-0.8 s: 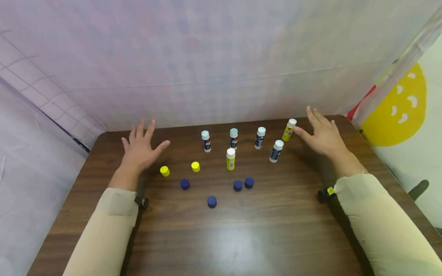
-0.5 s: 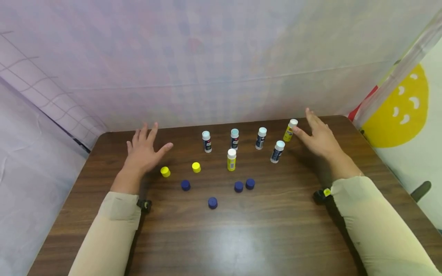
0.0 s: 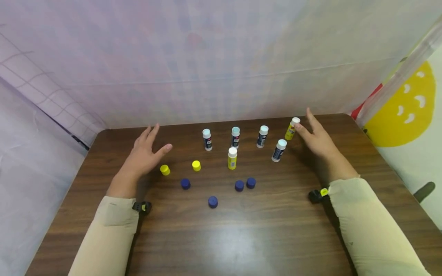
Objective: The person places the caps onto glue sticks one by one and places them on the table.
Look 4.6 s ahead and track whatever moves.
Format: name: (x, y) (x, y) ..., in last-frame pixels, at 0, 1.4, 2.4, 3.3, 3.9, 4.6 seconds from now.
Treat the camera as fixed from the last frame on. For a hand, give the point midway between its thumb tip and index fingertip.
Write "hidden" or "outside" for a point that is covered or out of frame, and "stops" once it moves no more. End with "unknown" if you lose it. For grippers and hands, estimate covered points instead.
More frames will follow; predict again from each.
left hand: (172, 134) (179, 149) (180, 167) stops
right hand: (306, 117) (295, 124) (293, 126) stops

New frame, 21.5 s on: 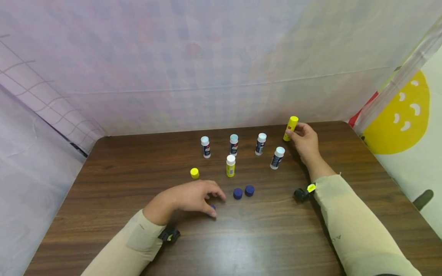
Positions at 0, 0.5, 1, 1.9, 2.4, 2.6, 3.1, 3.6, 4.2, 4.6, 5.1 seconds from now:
dark blue cap: (212, 209) (212, 209) (211, 208) (212, 207) (212, 206) (212, 206) (213, 205) (215, 202) (216, 201) (217, 198) (218, 197)

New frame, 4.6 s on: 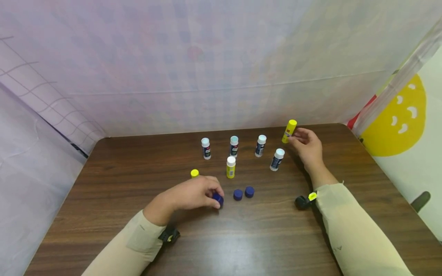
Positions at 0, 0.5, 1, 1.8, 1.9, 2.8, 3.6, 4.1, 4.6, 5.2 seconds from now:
dark blue cap: (218, 199) (218, 198) (219, 197) (220, 196) (220, 196) (221, 188) (222, 179) (221, 176) (222, 174) (221, 171)
left hand: (228, 201) (229, 200) (229, 198) (230, 197) (230, 197) (231, 190) (230, 182) (230, 178) (229, 176) (228, 174)
right hand: (297, 133) (301, 130) (297, 131) (291, 141) (290, 143) (282, 152) (280, 158) stops

